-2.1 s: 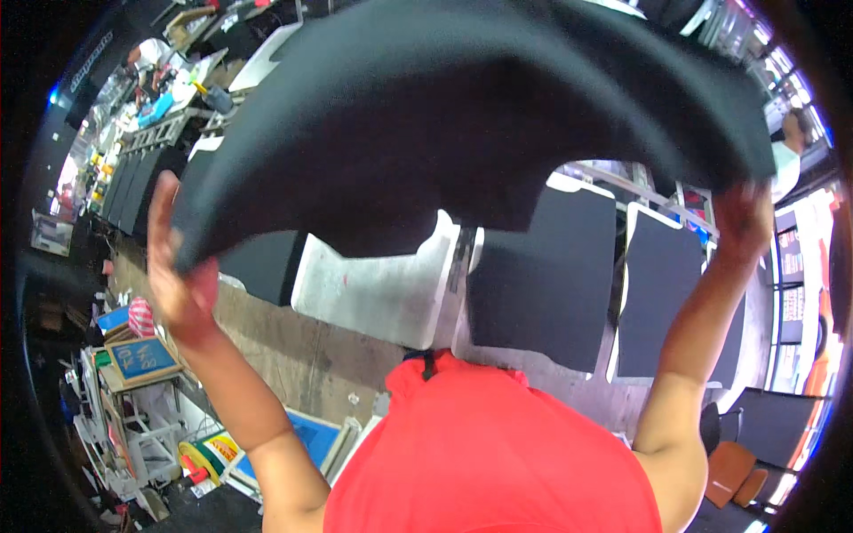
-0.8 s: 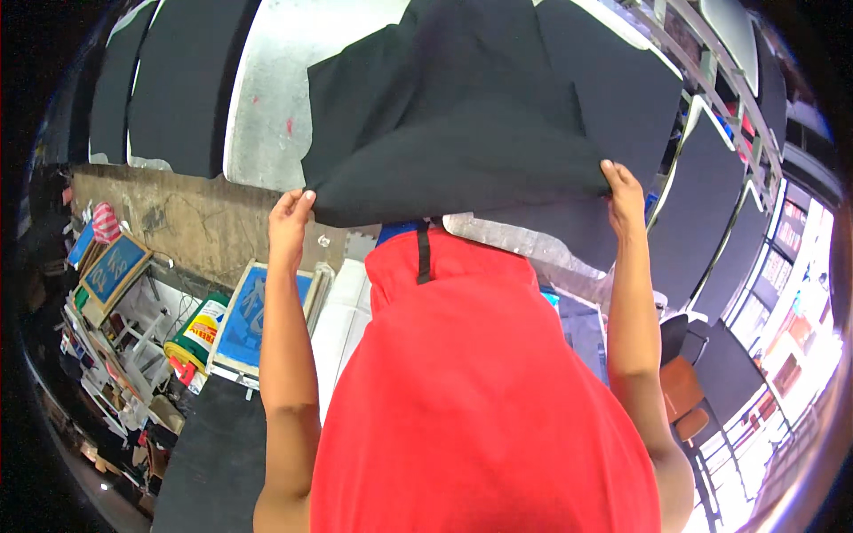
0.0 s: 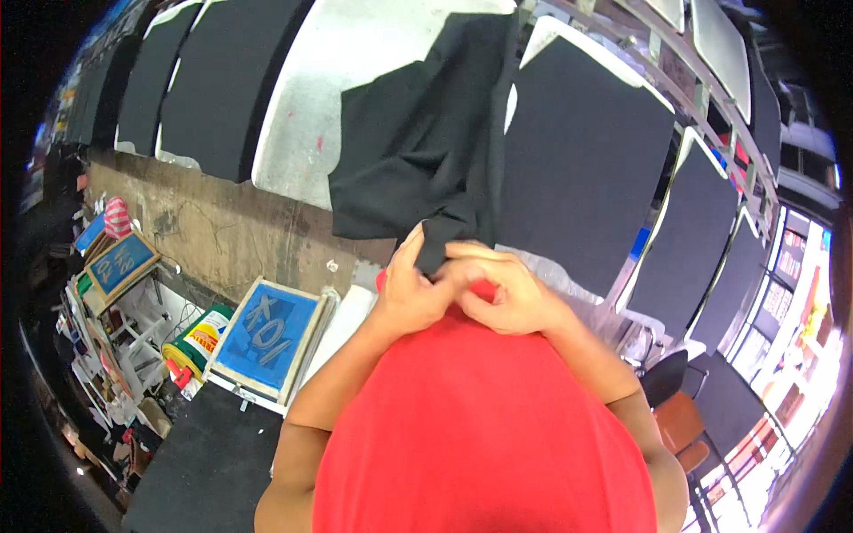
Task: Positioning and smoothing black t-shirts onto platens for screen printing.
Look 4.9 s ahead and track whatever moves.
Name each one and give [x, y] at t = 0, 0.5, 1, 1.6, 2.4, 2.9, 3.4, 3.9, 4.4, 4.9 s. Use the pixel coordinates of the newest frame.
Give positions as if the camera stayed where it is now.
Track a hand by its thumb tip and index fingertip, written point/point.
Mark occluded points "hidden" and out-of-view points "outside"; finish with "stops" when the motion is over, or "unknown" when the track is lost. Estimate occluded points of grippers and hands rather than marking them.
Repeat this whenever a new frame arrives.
black t-shirt: [426, 147] [511, 226] outside [369, 165] [280, 213] [131, 136] hidden [391, 63] [426, 91] [106, 58]
left hand: [450, 251]/[443, 228] [492, 310]/[552, 249] unknown
right hand: [471, 280]/[459, 270] [617, 190]/[635, 154] unknown

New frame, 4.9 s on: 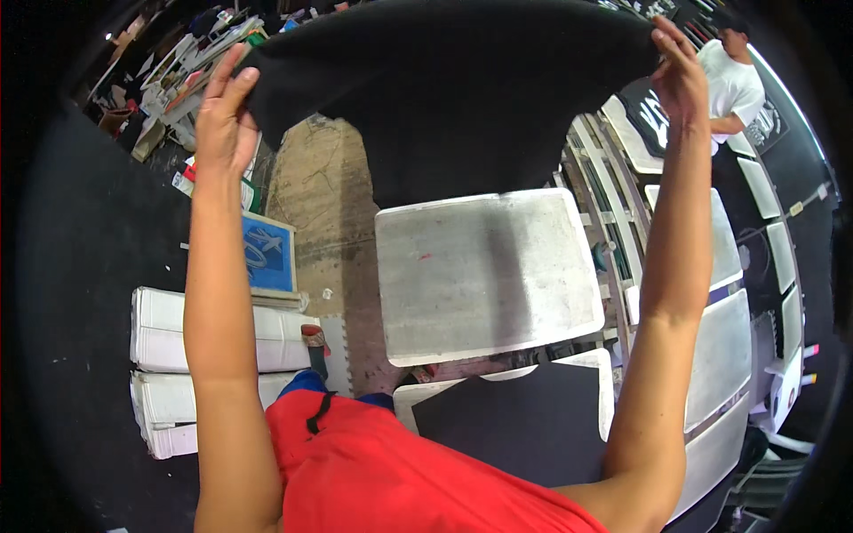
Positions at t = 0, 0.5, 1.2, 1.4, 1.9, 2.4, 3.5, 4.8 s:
black t-shirt: [453, 87] [476, 174] [479, 216] [481, 229] [481, 268] [487, 288] [490, 315] [494, 334]
left hand: [253, 72]/[251, 45] [356, 211]/[357, 195] [382, 303]/[385, 295] [379, 318]/[383, 309] [382, 364]/[388, 356] [385, 394]/[393, 388] [399, 432]/[398, 435] [405, 447]/[395, 451]
right hand: [663, 32]/[655, 16] [598, 151]/[593, 145] [582, 263]/[580, 257] [588, 275]/[586, 269] [598, 312]/[597, 306] [602, 340]/[601, 333] [606, 383]/[607, 378] [610, 403]/[610, 397]

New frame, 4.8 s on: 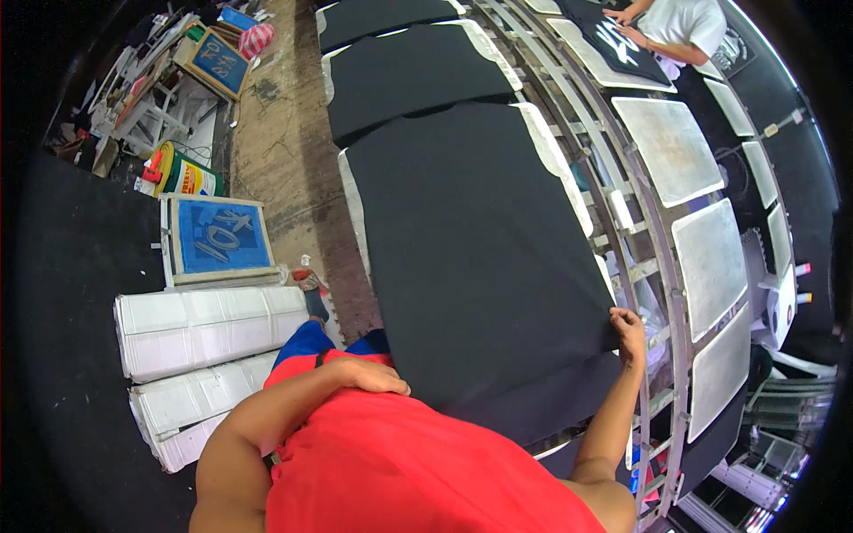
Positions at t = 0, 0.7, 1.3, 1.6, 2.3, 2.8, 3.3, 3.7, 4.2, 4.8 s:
left hand: [409, 390]/[400, 399] [406, 396]/[398, 409] [410, 397]/[405, 411] [414, 398]/[411, 412] [415, 400]/[415, 412] stops
right hand: [613, 313]/[611, 308] [614, 319]/[612, 314] [613, 321]/[613, 316] [615, 322]/[614, 317] [616, 323]/[615, 318] [616, 324]/[615, 319] [616, 327]/[615, 322] [616, 326]/[615, 321] [613, 329]/[612, 325] [618, 330]/[618, 330]

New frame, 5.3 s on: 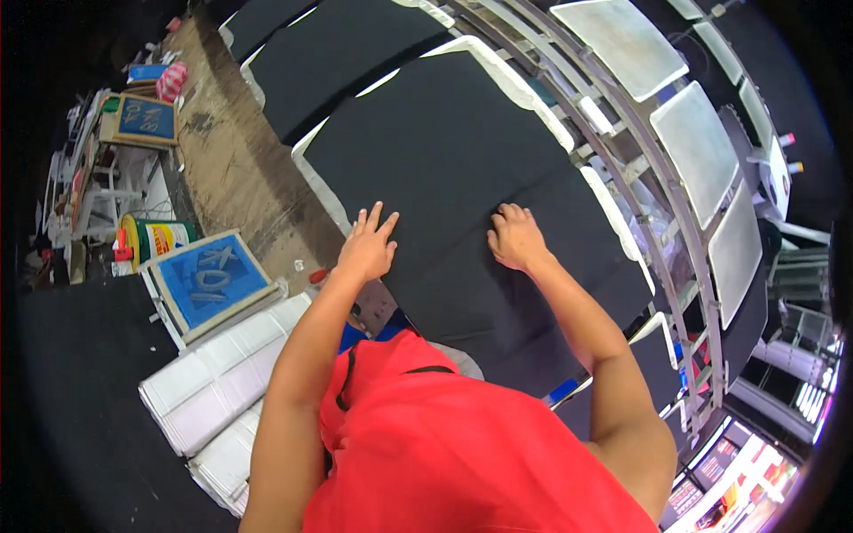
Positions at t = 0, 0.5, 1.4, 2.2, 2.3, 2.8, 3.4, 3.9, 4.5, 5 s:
black t-shirt: [460, 200] [450, 172] [415, 163] [439, 157] [430, 157] [433, 158] [429, 157] [426, 157] [424, 157] [431, 155]
left hand: [393, 239]/[395, 210] [393, 248]/[394, 208] [361, 234]/[356, 219] [391, 282]/[385, 285] [395, 280]/[391, 284] [385, 288]/[376, 291] [376, 264]/[374, 266] [364, 246]/[357, 247] [384, 269]/[376, 272] [369, 281]/[354, 277]
right hand: [491, 224]/[496, 216] [467, 231]/[481, 225] [439, 258]/[449, 257] [569, 156]/[578, 152] [570, 153]/[577, 152] [568, 148]/[572, 151] [564, 144]/[566, 147] [565, 142]/[567, 145] [566, 142]/[566, 144] [576, 144]/[578, 142]

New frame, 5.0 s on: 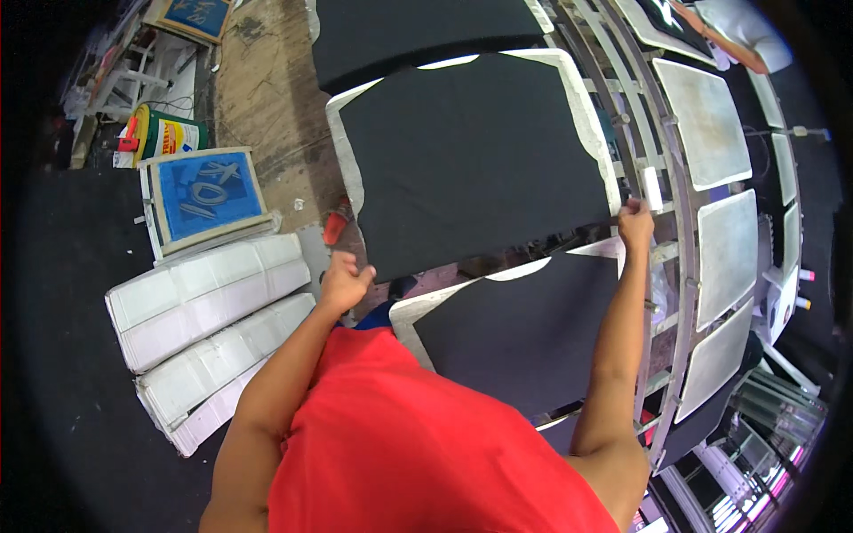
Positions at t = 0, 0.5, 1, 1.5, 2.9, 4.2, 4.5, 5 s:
left hand: [364, 267]/[350, 257] [443, 224]/[449, 183] [414, 208]/[415, 166] [407, 148]/[411, 108] [395, 235]/[399, 193] [303, 195]/[289, 168] [243, 326]/[236, 316] [234, 185]/[237, 181]
right hand: [619, 205]/[622, 202] [559, 202]/[580, 174] [476, 209]/[498, 175] [485, 146]/[506, 116] [415, 94]/[428, 64] [521, 142]/[545, 121] [462, 81]/[493, 64] [352, 195]/[380, 170]

